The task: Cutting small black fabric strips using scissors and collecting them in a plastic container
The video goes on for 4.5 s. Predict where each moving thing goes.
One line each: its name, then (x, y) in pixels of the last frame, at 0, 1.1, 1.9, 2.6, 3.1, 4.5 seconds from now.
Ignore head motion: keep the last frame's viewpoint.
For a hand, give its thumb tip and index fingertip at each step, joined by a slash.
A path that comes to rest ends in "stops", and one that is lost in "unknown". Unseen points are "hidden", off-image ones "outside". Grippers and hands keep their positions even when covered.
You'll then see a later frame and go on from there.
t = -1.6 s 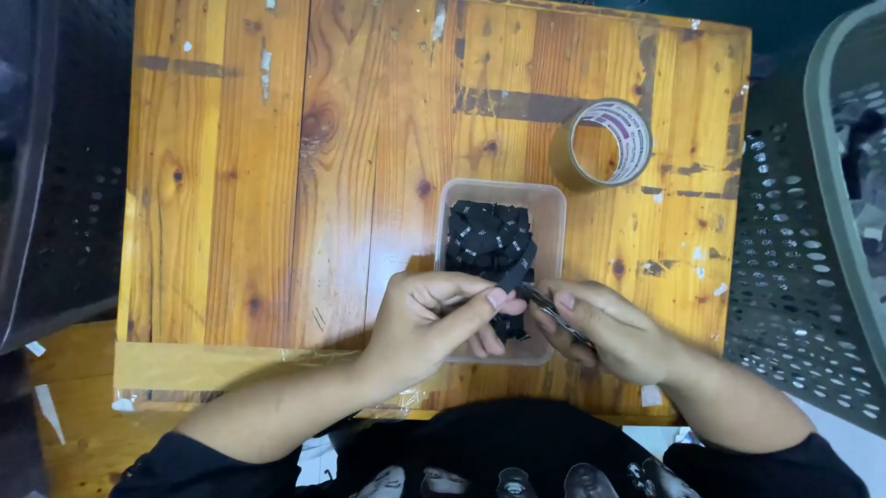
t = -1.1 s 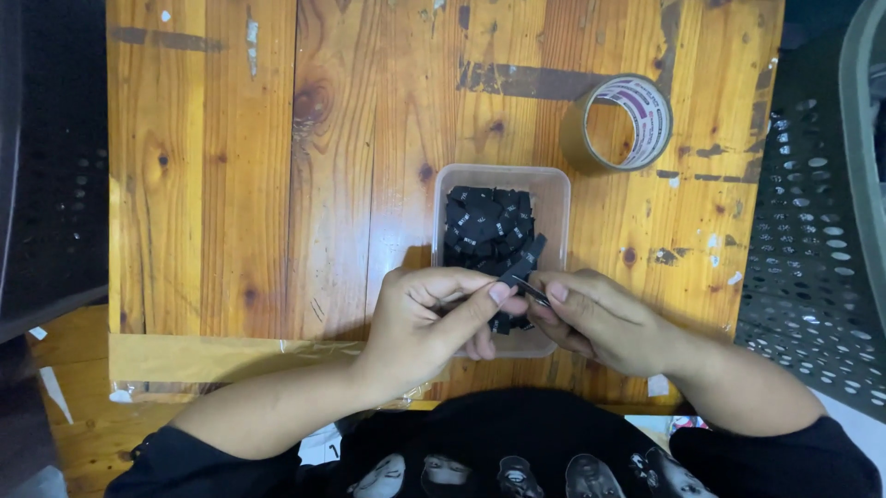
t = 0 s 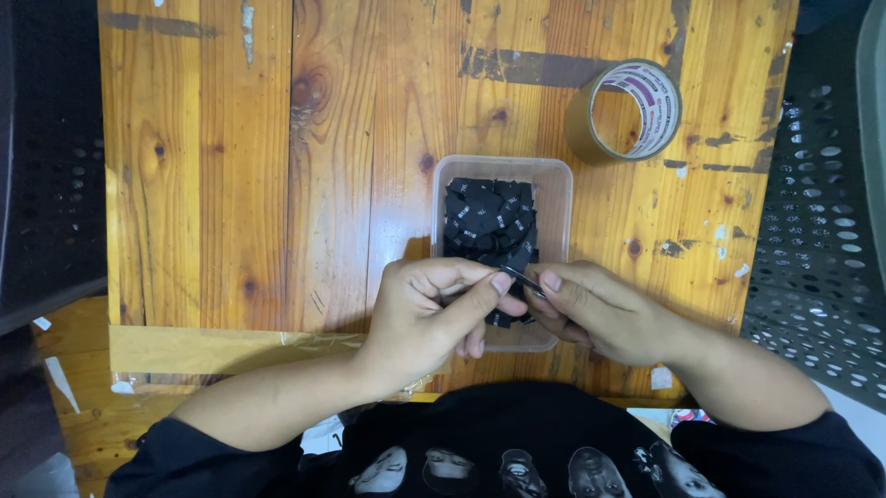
small black thread snips: (527, 282) (527, 281) (526, 280) (526, 283) (526, 281) (583, 280)
left hand: (500, 281)/(520, 288) (498, 283)/(518, 283) (500, 285)/(521, 286) (506, 289)/(526, 295) (505, 290)/(525, 299) (495, 278)/(512, 266)
right hand: (548, 269)/(551, 328) (548, 266)/(553, 325) (545, 267)/(552, 322) (544, 268)/(551, 325) (544, 264)/(552, 320) (602, 255)/(545, 285)

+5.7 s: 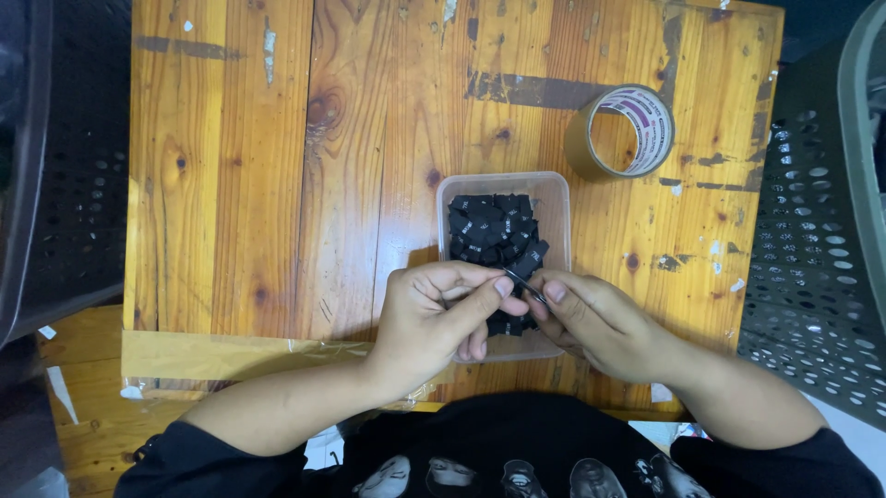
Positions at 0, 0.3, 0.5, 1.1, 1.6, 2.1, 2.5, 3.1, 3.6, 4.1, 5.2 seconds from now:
small black thread snips: (530, 290) (529, 289) (529, 290) (528, 291) (528, 291) (531, 287) (582, 295) (612, 255) (550, 301) (535, 296) (531, 295)
black fabric label strip: (523, 266) (525, 266) (522, 268) (521, 270) (526, 270) (518, 277) (529, 308) (545, 290) (526, 266) (530, 273) (533, 282)
left hand: (505, 285)/(518, 279) (505, 284)/(520, 279) (502, 285)/(517, 280) (505, 289)/(520, 283) (505, 289)/(521, 284) (504, 291)/(523, 283) (523, 312)/(539, 319) (524, 315)/(543, 317) (505, 298)/(522, 297) (514, 297)/(533, 299) (512, 299)/(530, 298)
right hand: (554, 278)/(534, 334) (551, 276)/(535, 332) (551, 278)/(536, 332) (545, 277)/(536, 331) (547, 275)/(538, 332) (554, 275)/(540, 330) (530, 318)/(531, 303) (578, 269)/(565, 275) (565, 287)/(537, 332) (558, 282)/(545, 341) (552, 281)/(550, 340)

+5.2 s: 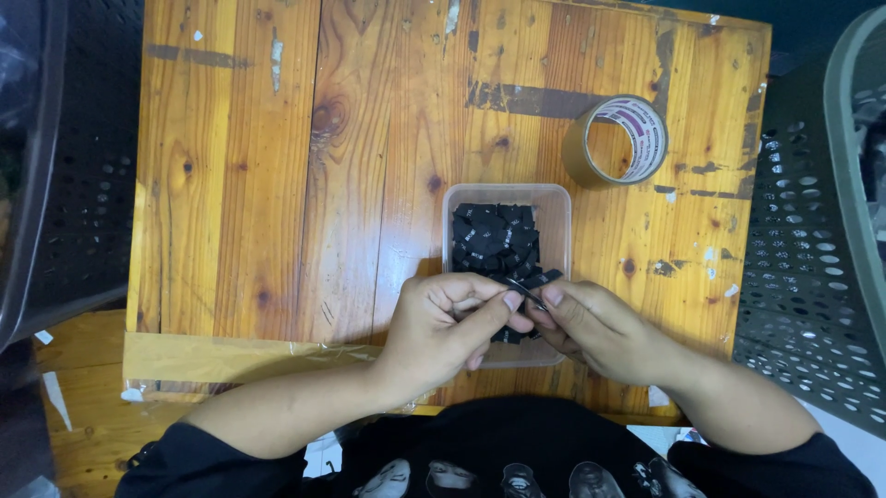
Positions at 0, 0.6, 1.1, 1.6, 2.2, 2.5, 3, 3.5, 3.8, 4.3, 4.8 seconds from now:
small black thread snips: (530, 297) (531, 297) (578, 302) (593, 266) (545, 305) (536, 303) stops
black fabric label strip: (533, 284) (523, 286) (531, 314) (541, 288) (529, 272) (532, 274) (525, 281) (534, 276) (534, 276) (528, 278) (523, 290)
left hand: (512, 300)/(530, 299) (513, 303)/(532, 305) (524, 315)/(542, 329) (512, 313)/(531, 317) (506, 298)/(526, 305) (511, 299)/(533, 307) stops
right hand: (551, 284)/(549, 341) (548, 280)/(551, 340) (530, 321)/(531, 308) (561, 285)/(554, 284) (559, 290)/(535, 337) (559, 289)/(540, 344) stops

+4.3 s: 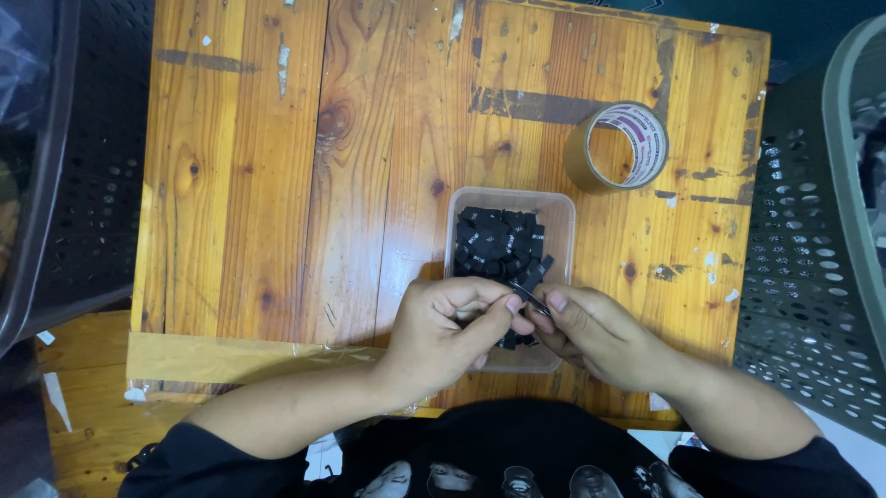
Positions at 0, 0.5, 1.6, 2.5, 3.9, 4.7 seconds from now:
small black thread snips: (534, 302) (534, 302) (533, 303) (532, 303) (531, 306) (578, 296)
black fabric label strip: (530, 279) (525, 291) (534, 288) (527, 293) (521, 301) (534, 312)
left hand: (514, 304)/(535, 312) (515, 306)/(536, 310) (519, 310)/(537, 314) (515, 314)/(532, 318) (515, 316)/(530, 324) (529, 319)/(546, 327)
right hand: (558, 291)/(547, 344) (559, 290)/(548, 344) (555, 292)/(546, 345) (551, 291)/(546, 342) (549, 291)/(547, 345) (534, 317)/(534, 306)

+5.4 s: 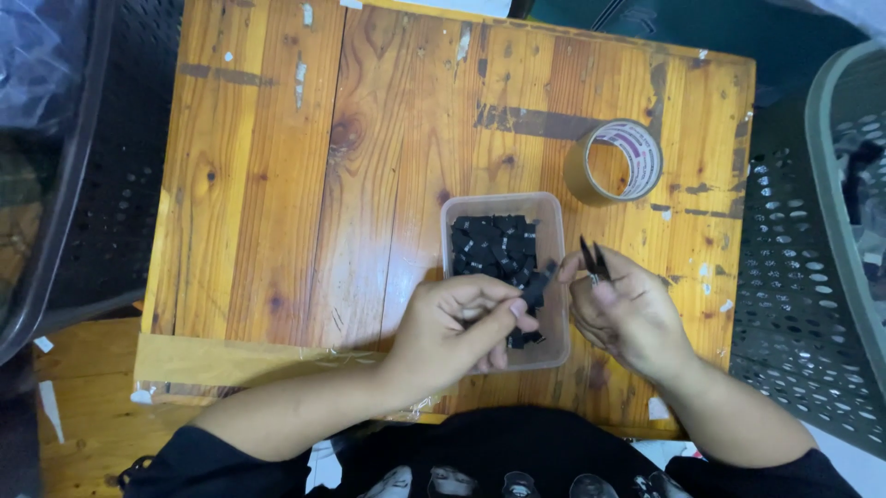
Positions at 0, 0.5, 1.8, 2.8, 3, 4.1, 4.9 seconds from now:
small black thread snips: (597, 268) (558, 316) (535, 303) (535, 307) (537, 305) (603, 265) (562, 312)
right hand: (598, 280)/(567, 276) (568, 295)/(540, 338) (556, 296)/(556, 346) (549, 288)/(549, 346) (560, 294)/(548, 342) (558, 279)/(571, 267) (577, 293)/(557, 345)

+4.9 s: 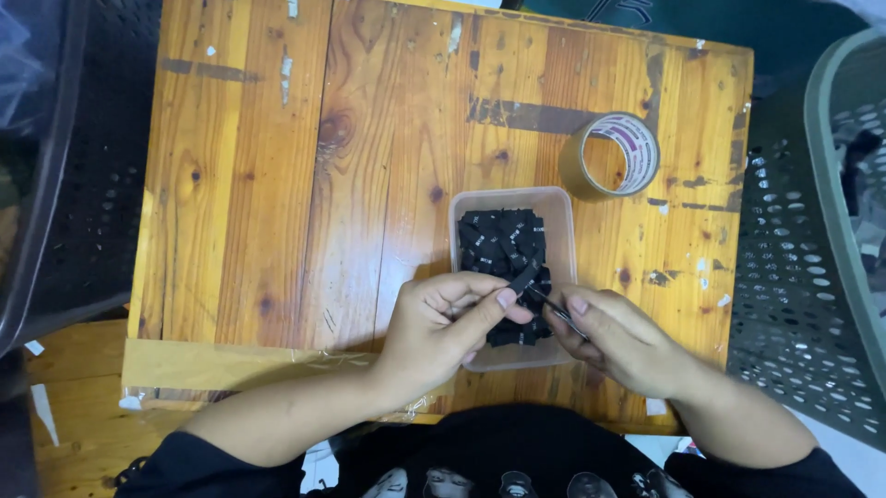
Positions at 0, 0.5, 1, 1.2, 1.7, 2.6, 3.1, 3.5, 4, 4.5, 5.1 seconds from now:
small black thread snips: (558, 311) (546, 309) (538, 305) (536, 306) (536, 305) (533, 303) (533, 306) (534, 309) (597, 298) (593, 290) (596, 276)
black fabric label strip: (522, 279) (527, 279) (532, 282) (535, 283) (527, 289) (527, 291) (527, 293) (525, 298) (530, 313) (540, 309) (542, 301)
left hand: (507, 296)/(523, 295) (510, 296)/(526, 296) (517, 299)/(534, 301) (518, 300)/(535, 306) (516, 302)/(534, 302) (517, 303)/(533, 306) (519, 307)/(534, 309) (516, 308)/(535, 312) (521, 310)/(538, 318) (529, 331)/(537, 329) (522, 324)/(536, 318)
right hand: (573, 292)/(553, 345) (567, 293)/(547, 347) (562, 294)/(555, 354) (559, 294)/(556, 353) (557, 290)/(554, 351) (552, 289)/(549, 350) (552, 294)/(552, 351) (553, 291)/(553, 353) (545, 316)/(548, 291) (560, 301)/(561, 309) (567, 289)/(562, 288)

